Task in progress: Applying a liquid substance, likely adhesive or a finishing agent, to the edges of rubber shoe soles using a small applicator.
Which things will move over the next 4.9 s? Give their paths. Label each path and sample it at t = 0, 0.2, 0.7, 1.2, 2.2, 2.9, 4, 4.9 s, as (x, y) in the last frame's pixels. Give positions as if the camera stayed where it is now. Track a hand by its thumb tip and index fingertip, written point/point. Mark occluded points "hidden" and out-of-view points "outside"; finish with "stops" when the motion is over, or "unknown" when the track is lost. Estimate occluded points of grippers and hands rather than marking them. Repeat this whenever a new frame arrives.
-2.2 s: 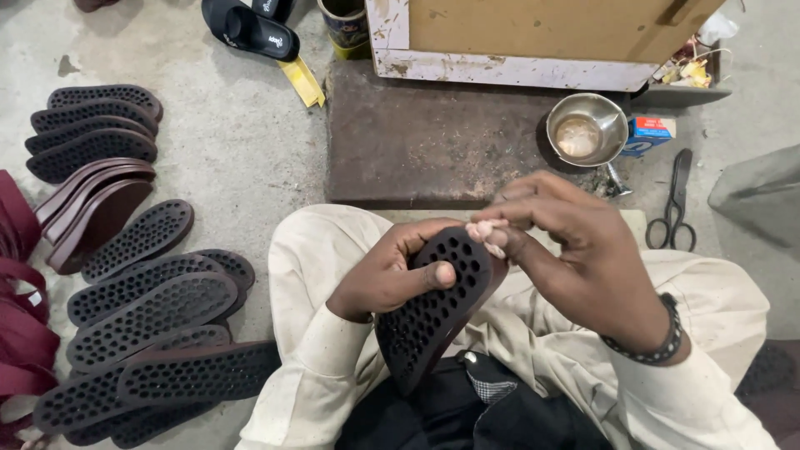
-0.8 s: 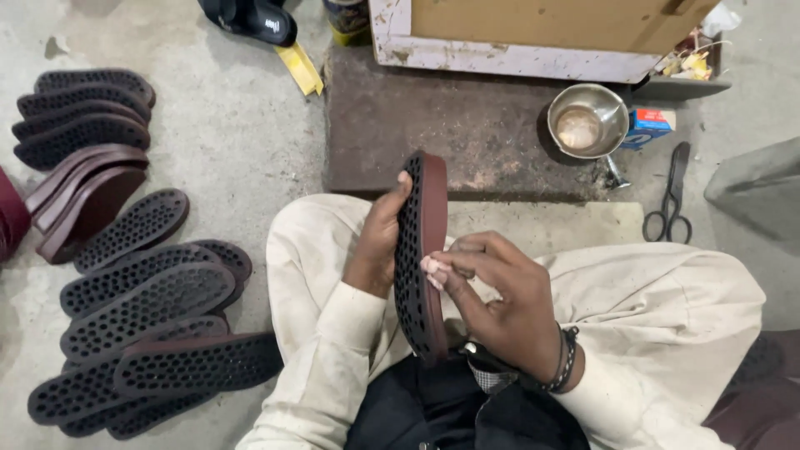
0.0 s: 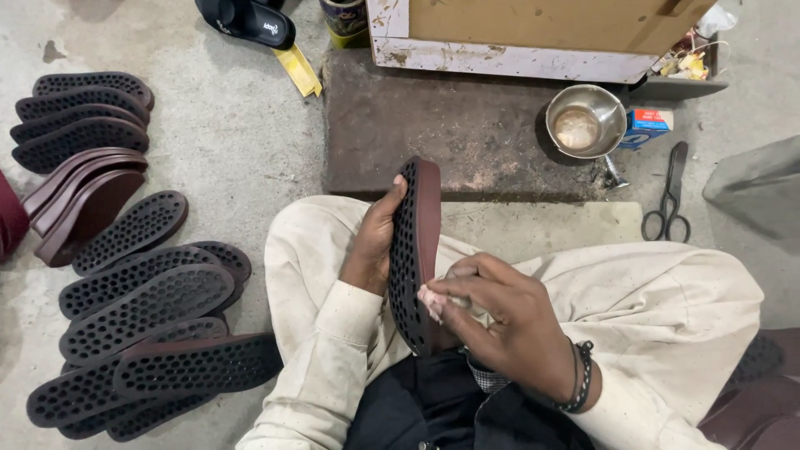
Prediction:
small pinkish cloth applicator: (431, 299) (433, 306) (433, 286) (497, 219) hidden hidden (402, 234) (238, 312)
black and maroon perforated sole: (416, 255) (416, 256) (415, 254) (403, 220) (496, 192) (466, 185) hidden hidden
left hand: (402, 179)/(428, 183) (403, 180)/(428, 186) (401, 181)/(430, 191) (364, 160)/(363, 159) (504, 262)/(467, 210) (481, 255)/(446, 212) (390, 246)/(394, 241) (226, 361)/(216, 358)
right hand: (439, 304)/(428, 285) (436, 311)/(431, 293) (433, 293)/(431, 278) (498, 220)/(501, 211) (500, 213)/(495, 213) (486, 212)/(484, 214) (401, 236)/(395, 214) (218, 330)/(226, 310)

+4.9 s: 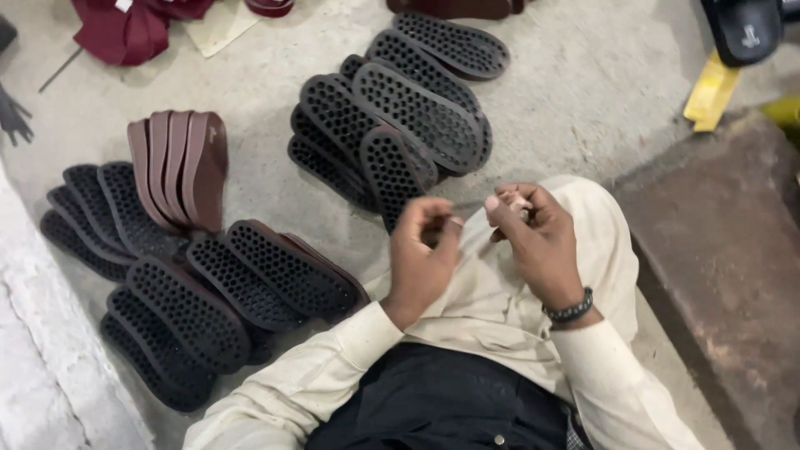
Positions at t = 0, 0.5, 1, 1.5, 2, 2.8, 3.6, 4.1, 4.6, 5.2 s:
small pinkish cloth applicator: (512, 205) hidden hidden hidden hidden hidden (712, 278) (776, 362) outside outside
black and maroon perforated sole: (394, 175) (408, 188) (404, 190) (402, 196) (458, 158) (618, 122) (610, 123) (603, 237) (649, 340) (701, 352)
grey-black and maroon perforated sole: (419, 115) (418, 115) (423, 120) (423, 122) (540, 102) (712, 127) (680, 119) stops
stack of black and maroon soles: (369, 125) (371, 130) (378, 129) (380, 128) (475, 88) (685, 79) (668, 87) stops
left hand: (456, 218)/(450, 207) (404, 167)/(332, 194) (388, 162)/(324, 189) (385, 177)/(320, 182) (446, 119)/(405, 67) (652, 55)/(602, 60) (623, 132)/(612, 117) (609, 241)/(602, 208) (676, 291)/(676, 280) (673, 367)/(695, 346)
right hand: (491, 199)/(499, 189) (469, 133)/(482, 116) (439, 121)/(468, 83) (439, 131)/(446, 114) (561, 134)/(554, 119) (696, 154)/(686, 156) (706, 281)/(713, 270) (769, 360)/(781, 345) outside outside

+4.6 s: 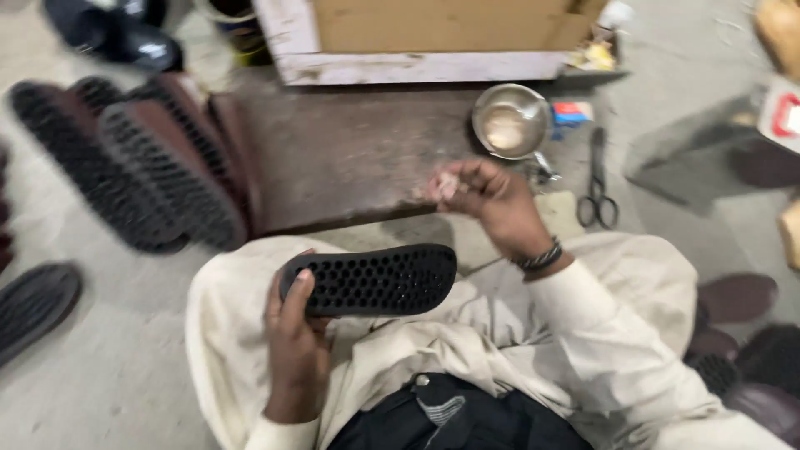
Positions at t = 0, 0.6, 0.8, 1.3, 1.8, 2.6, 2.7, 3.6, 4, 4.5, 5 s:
small pinkish cloth applicator: (445, 186) (497, 132) (495, 133) (530, 111) (522, 120) (508, 117) (508, 114) (508, 124) (514, 117) (421, 178) (431, 166)
black and maroon perforated sole: (369, 281) (405, 227) (407, 226) (396, 220) (395, 219) (391, 221) (392, 221) (376, 227) (382, 228) (414, 245) (419, 278)
left hand: (306, 273)/(310, 251) (391, 279)/(392, 237) (398, 281)/(396, 238) (392, 273)/(387, 235) (393, 271)/(386, 231) (392, 257)/(385, 219) (389, 254)/(383, 220) (356, 234)/(382, 220) (357, 234)/(390, 227) (373, 237)/(412, 229) (386, 279)/(408, 260)
right hand: (442, 193)/(443, 167) (507, 133)/(500, 128) (502, 135)/(497, 132) (526, 112)/(527, 97) (517, 120)/(514, 108) (512, 119)/(502, 110) (513, 114)/(504, 107) (513, 128)/(507, 115) (510, 117)/(513, 108) (429, 180)/(428, 165) (442, 162)/(430, 150)

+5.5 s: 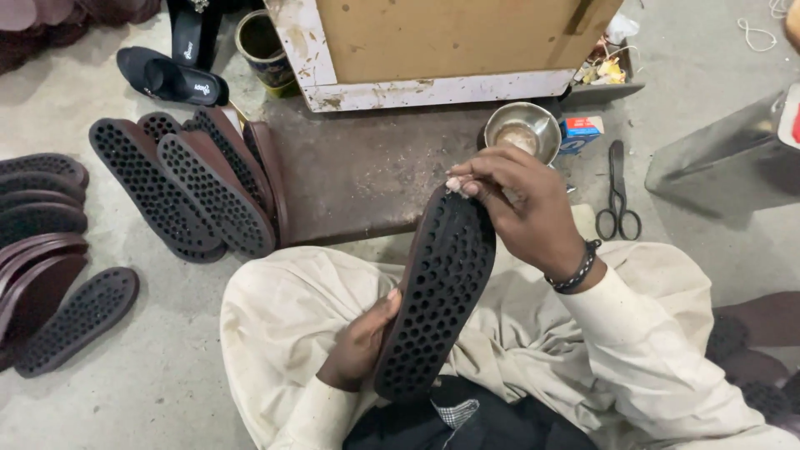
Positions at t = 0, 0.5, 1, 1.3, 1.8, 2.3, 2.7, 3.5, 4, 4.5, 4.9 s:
small pinkish cloth applicator: (458, 185) (451, 220) (410, 305) (394, 324) (430, 237) (464, 209) (416, 228) (426, 223) (480, 190) (423, 229) (401, 208)
black and maroon perforated sole: (436, 290) (417, 267) (393, 238) (403, 246) (438, 272) (452, 314) stops
grey-black and maroon perforated sole: (215, 195) (215, 195) (215, 195) (215, 195) (215, 195) (215, 195) (195, 197) (206, 169) (295, 277) (371, 242) (408, 301)
left hand: (395, 290)/(430, 278) (360, 268)/(398, 271) (367, 233)/(402, 228) (387, 236)/(423, 249) (415, 262)/(451, 261) (406, 262)/(413, 246) (284, 229)/(269, 225) (297, 226)/(226, 234) (296, 267)/(285, 249) (331, 216)/(373, 211) (377, 259)/(429, 262)
right hand: (472, 180)/(456, 174) (467, 216)/(460, 209) (428, 315)/(412, 303) (410, 310)/(390, 307) (449, 235)/(437, 224) (468, 209)/(470, 197) (422, 233)/(422, 220) (430, 226)/(430, 212) (490, 188)/(488, 181) (427, 230)/(433, 208) (407, 204)/(407, 190)

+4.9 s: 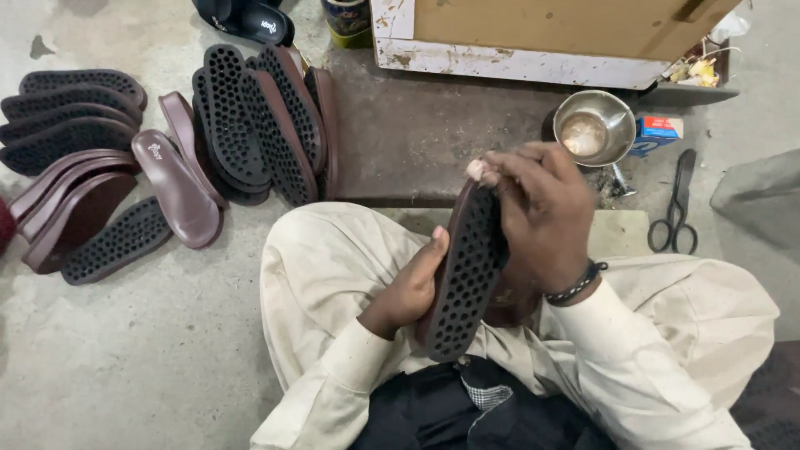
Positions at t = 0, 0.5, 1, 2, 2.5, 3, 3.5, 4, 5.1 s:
small pinkish cloth applicator: (480, 171) (498, 194) (511, 187) (433, 299) (438, 248) (447, 274) (524, 193) (488, 180) (439, 264)
grey-black and maroon perforated sole: (468, 269) (467, 277) (469, 281) (449, 220) (462, 242) (465, 251) (423, 229) (454, 248) (409, 219)
left hand: (436, 223)/(486, 235) (419, 236)/(469, 247) (423, 247)/(477, 259) (409, 190)/(452, 201) (440, 195)/(486, 211) (432, 204)/(481, 232) (412, 230)/(423, 211) (441, 242)/(453, 214) (391, 209)/(420, 205)
right hand: (487, 169)/(491, 153) (517, 202)/(510, 198) (527, 175)/(517, 171) (447, 301)/(432, 292) (450, 239)/(444, 229) (456, 291)/(443, 290) (534, 182)/(529, 174) (495, 186)/(504, 164) (448, 294)/(439, 271)

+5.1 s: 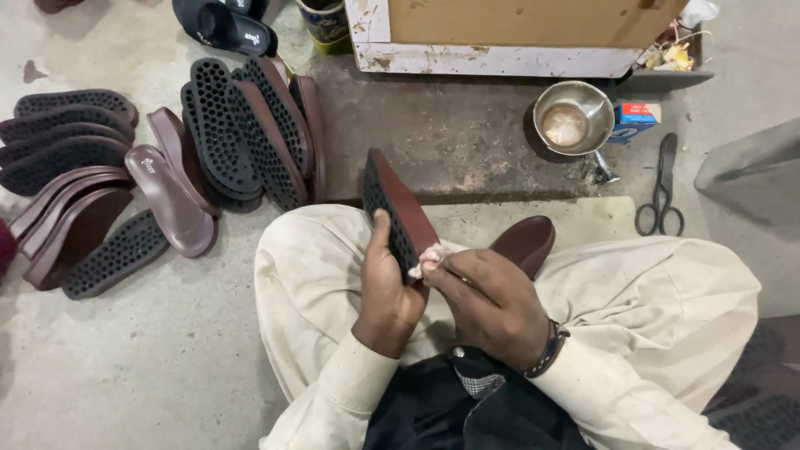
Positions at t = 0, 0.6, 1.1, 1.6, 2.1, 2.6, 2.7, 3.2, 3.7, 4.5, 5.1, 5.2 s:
small pinkish cloth applicator: (428, 260) (525, 171) (464, 213) (447, 258) (426, 297) (422, 285) (421, 292) (456, 250) (495, 208) (535, 193) (474, 219) (459, 239)
black and maroon perforated sole: (522, 245) (522, 245) (522, 245) (522, 245) (522, 245) (522, 245) (522, 245) (522, 245) (522, 245) (509, 238) (438, 223) (445, 225)
grey-black and maroon perforated sole: (399, 219) (438, 246) (433, 288) (423, 275) (406, 249) (404, 245) (400, 242) (405, 242) (468, 164) hidden hidden hidden
left hand: (381, 210)/(409, 204) (439, 230)/(457, 184) (452, 260)/(468, 244) (420, 206)/(433, 208) (386, 163)/(407, 178) (383, 163)/(404, 172) (379, 161)/(398, 164) (370, 172)/(390, 174) (454, 228)/(430, 187) (507, 271)/(489, 247) (417, 230)/(428, 201) (425, 230)/(437, 201)
right hand: (438, 289)/(428, 267) (543, 176)/(535, 155) (490, 218)/(479, 196) (458, 283)/(456, 259) (436, 311)/(427, 284) (436, 288)/(424, 269) (436, 302)/(422, 283) (461, 250)/(459, 237) (501, 199)/(499, 198) (545, 181)/(544, 172) (477, 223)/(490, 210) (457, 249)/(469, 233)

